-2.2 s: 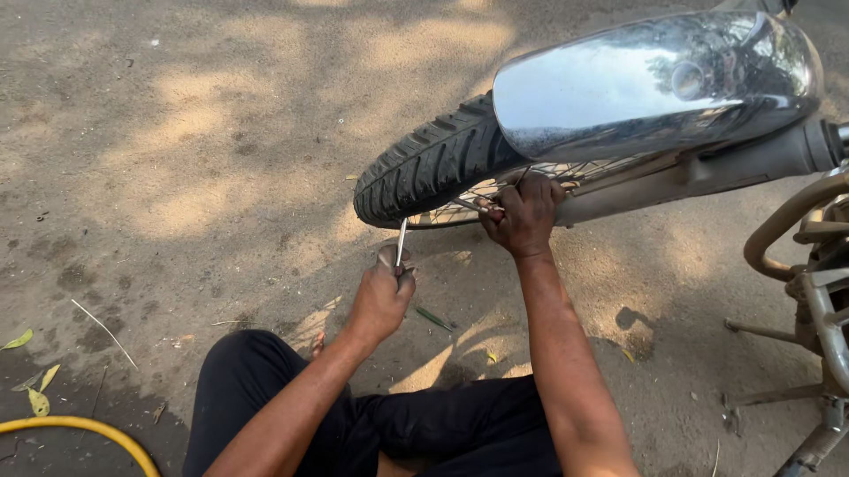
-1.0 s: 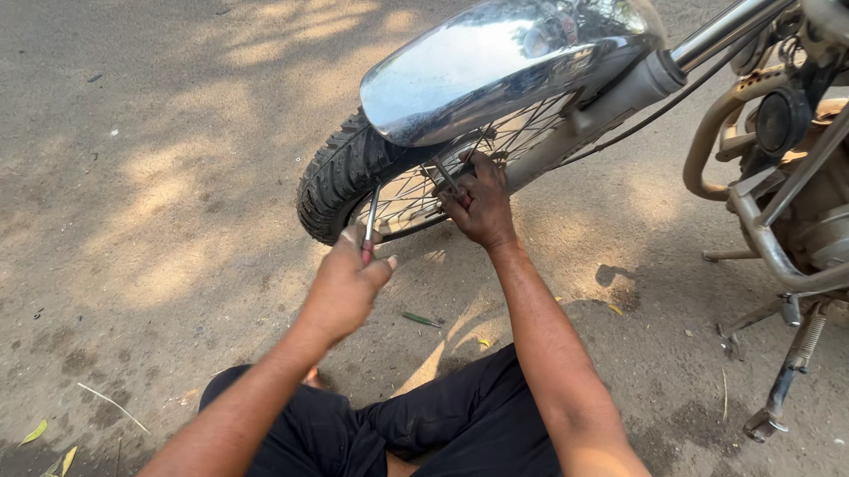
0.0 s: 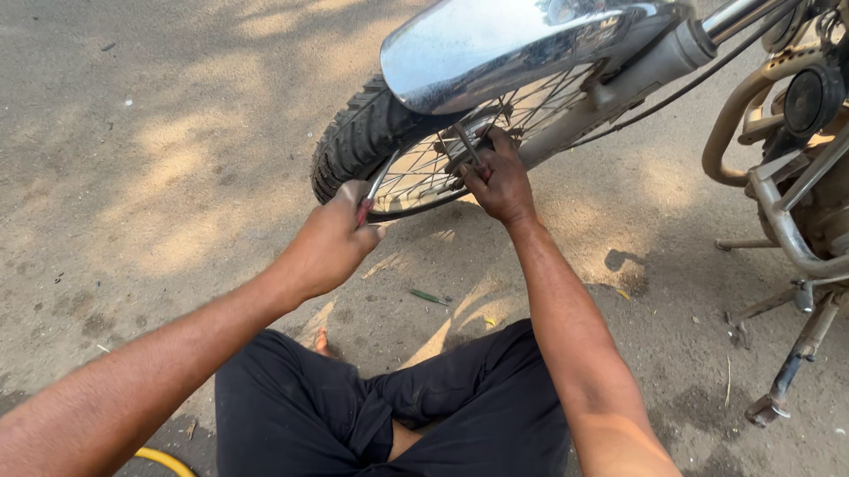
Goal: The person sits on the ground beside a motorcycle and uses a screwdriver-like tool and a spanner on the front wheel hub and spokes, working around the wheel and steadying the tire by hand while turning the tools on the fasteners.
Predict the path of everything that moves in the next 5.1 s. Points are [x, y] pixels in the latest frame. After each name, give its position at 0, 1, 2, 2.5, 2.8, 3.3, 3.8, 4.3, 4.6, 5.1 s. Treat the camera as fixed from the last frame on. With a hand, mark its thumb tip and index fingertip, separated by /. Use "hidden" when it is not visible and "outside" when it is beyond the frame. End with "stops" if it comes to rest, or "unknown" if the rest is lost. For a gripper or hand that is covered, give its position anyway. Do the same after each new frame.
red-handled flat screwdriver: [369, 199] [320, 192] [334, 196] [335, 194] [336, 194] [368, 216] [400, 214] [402, 213] [398, 219] [364, 209]
long red-handled screwdriver: [476, 158] [430, 165] [450, 174] [444, 177] [446, 177] [437, 190] [468, 190] [468, 187] [471, 195] [444, 180]
left hand: [376, 222]/[366, 198] [302, 211]/[294, 215] [349, 224]/[343, 203] [343, 229]/[337, 207] [344, 226]/[342, 213] [382, 231]/[380, 231] [417, 223]/[404, 217] [423, 215]/[401, 206] [418, 219]/[398, 209] [373, 223]/[369, 214]
right hand: [459, 170]/[474, 177] [427, 175]/[442, 179] [440, 208]/[460, 210] [435, 214]/[466, 224] [433, 213]/[461, 221] [429, 230]/[459, 235] [459, 230]/[491, 238] [459, 228]/[494, 236] [453, 227]/[480, 223] [435, 202]/[453, 199]

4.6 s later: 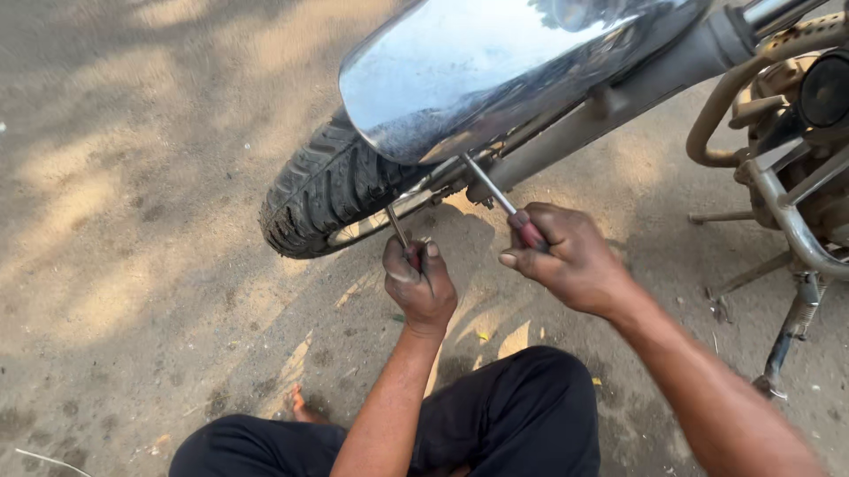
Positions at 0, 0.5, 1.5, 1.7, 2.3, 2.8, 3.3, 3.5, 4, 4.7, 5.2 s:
red-handled flat screwdriver: [405, 244] [368, 248] [379, 270] [393, 266] [382, 272] [311, 273] hidden hidden hidden [296, 424] outside
long red-handled screwdriver: [511, 212] [455, 190] [426, 177] [425, 171] [419, 154] [415, 180] [419, 175] [427, 176] [428, 194] [477, 154] [486, 139]
left hand: [429, 241]/[402, 231] [377, 254]/[369, 242] [367, 259]/[357, 249] [367, 257]/[357, 249] [360, 256]/[341, 243] [315, 282]/[298, 260] [392, 232]/[377, 207] [370, 284]/[358, 227] [362, 325]/[349, 240] [351, 317]/[344, 294] [385, 359]/[378, 340]
right hand: [493, 255]/[525, 246] [448, 217]/[470, 212] [435, 198]/[444, 181] [406, 188]/[432, 154] [400, 172]/[413, 132] [405, 190]/[430, 195] [406, 194]/[425, 202] [415, 198]/[436, 202] [413, 222]/[432, 218] [497, 189]/[517, 185] [527, 179]/[535, 180]

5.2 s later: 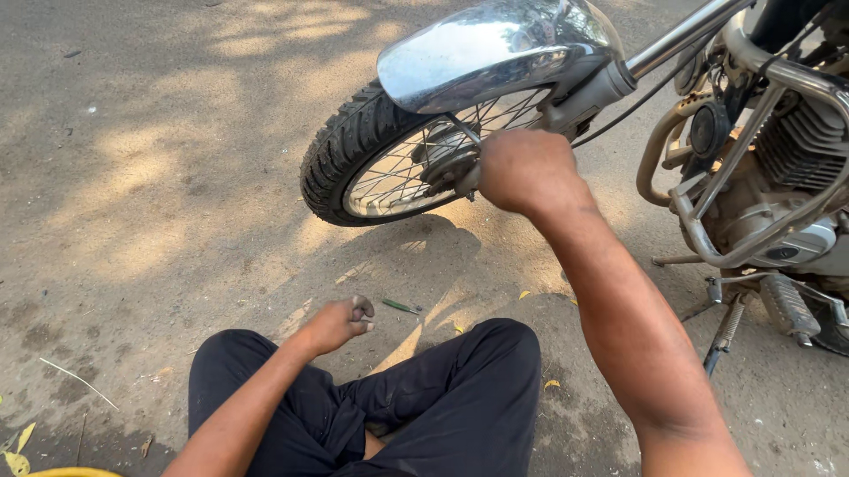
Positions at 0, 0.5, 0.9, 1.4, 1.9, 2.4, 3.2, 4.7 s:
red-handled flat screwdriver: [364, 269] [398, 325] [398, 325] [398, 325] [398, 325] [398, 285] [557, 208] [510, 161]
long red-handled screwdriver: [472, 136] [463, 166] [446, 168] [429, 178] [413, 195] [420, 169] [388, 128] [409, 146]
left hand: [375, 328]/[372, 313] [409, 159]/[395, 142] [438, 163]/[424, 139] [464, 177]/[442, 169] [429, 167]/[416, 152] [432, 115]/[432, 129] [406, 100]/[407, 110] [431, 121]/[415, 134]
right hand: [498, 166]/[505, 171] [460, 186]/[468, 170] [438, 180]/[449, 168] [423, 197]/[436, 188] [383, 335]/[397, 327] [337, 383]/[343, 364] [532, 270]/[541, 257] [523, 149]/[486, 139]

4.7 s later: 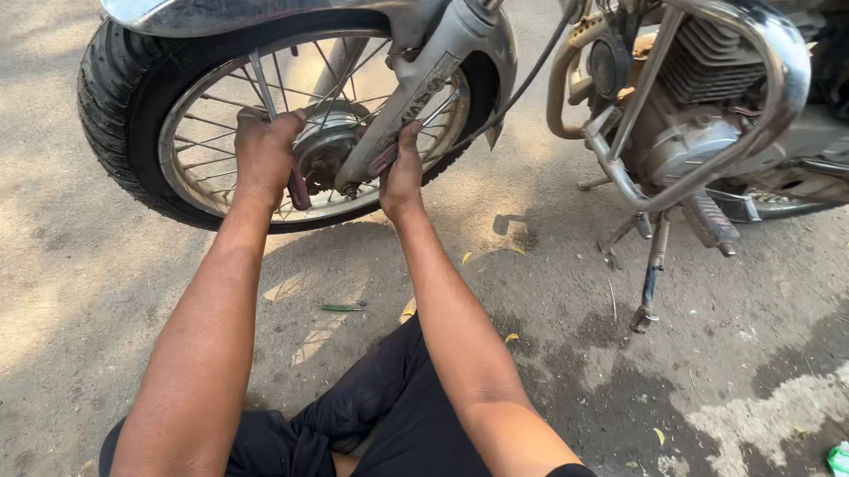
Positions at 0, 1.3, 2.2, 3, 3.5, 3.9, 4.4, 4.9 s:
red-handled flat screwdriver: [386, 158] [468, 227] [457, 307] [400, 292] [282, 332] [291, 306] [293, 117] [278, 131]
long red-handled screwdriver: [283, 143] [265, 160] [216, 186] [244, 218] [268, 205] [267, 210] [271, 212] [279, 252]
left hand: [298, 108]/[286, 126] [294, 136]/[286, 147] [224, 152]/[239, 154] [235, 156]/[252, 160] [271, 166]/[286, 174] [268, 180]/[284, 186] [255, 174]/[257, 174] [271, 213]/[273, 211]
right hand: [417, 117]/[375, 111] [409, 234]/[389, 239] [498, 309]/[504, 287] [449, 264]/[451, 254] [360, 284]/[359, 274] [419, 262]/[416, 242] [353, 110]/[363, 84] [315, 77]/[350, 95]

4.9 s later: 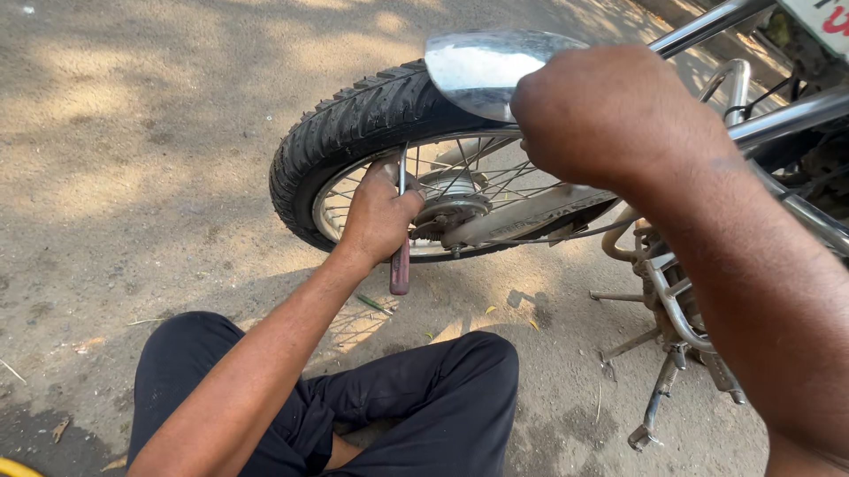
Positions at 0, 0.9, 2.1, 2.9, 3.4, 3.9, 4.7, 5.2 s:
red-handled flat screwdriver: [519, 140] [492, 149] [486, 205] [486, 230] [472, 237] [455, 229] [450, 206] [448, 177]
long red-handled screwdriver: [401, 225] [365, 232] [361, 266] [344, 246] [336, 255] [329, 232] [358, 235] [344, 174]
left hand: [416, 193]/[412, 193] [383, 199]/[382, 200] [383, 228]/[385, 234] [371, 216]/[385, 228] [372, 221]/[375, 240] [363, 199]/[366, 223] [392, 210]/[387, 221] [372, 154]/[379, 166]
right hand: [567, 120]/[570, 140] [535, 181]/[539, 180] [491, 246]/[500, 209] [472, 252]/[479, 236] [462, 258]/[475, 235] [443, 244]/[461, 224] [433, 205]/[466, 191] [422, 180]/[466, 149]

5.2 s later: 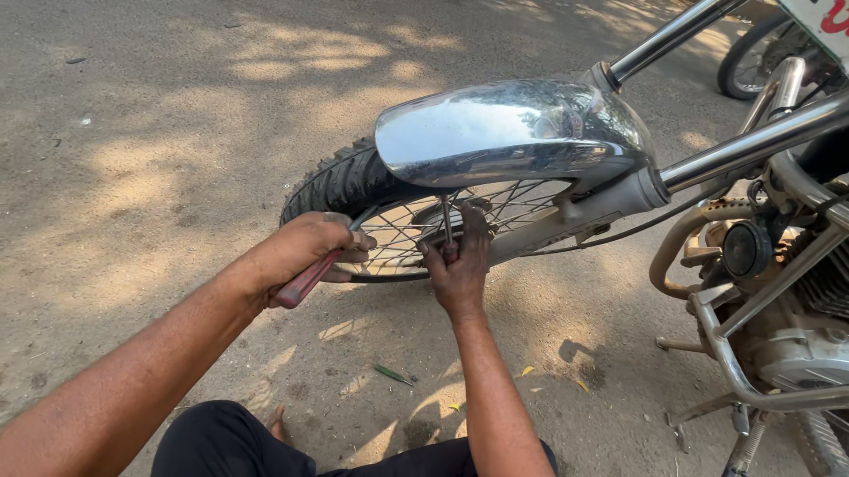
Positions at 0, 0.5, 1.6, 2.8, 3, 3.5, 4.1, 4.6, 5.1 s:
red-handled flat screwdriver: [448, 238] [465, 223] [445, 198] [454, 176] [472, 184] [458, 191] [468, 193] [496, 207] hidden
long red-handled screwdriver: [328, 258] [353, 230] [365, 214] [419, 199] [402, 208] [413, 222] [390, 239] [344, 305] [493, 226]
left hand: [353, 235]/[366, 243] [374, 241]/[371, 240] [371, 222]/[369, 221] [429, 205]/[423, 206] [413, 214]/[402, 206] [431, 232]/[428, 235] [397, 244]/[392, 234] [343, 318]/[333, 304] [491, 217]/[461, 190]
right hand: [420, 245]/[464, 207] [436, 233]/[472, 192] [437, 199]/[456, 189] [445, 188]/[463, 177] [460, 198]/[473, 188] [451, 199]/[463, 183] [454, 204]/[469, 185] [485, 202]/[497, 202] [470, 204]/[479, 198]

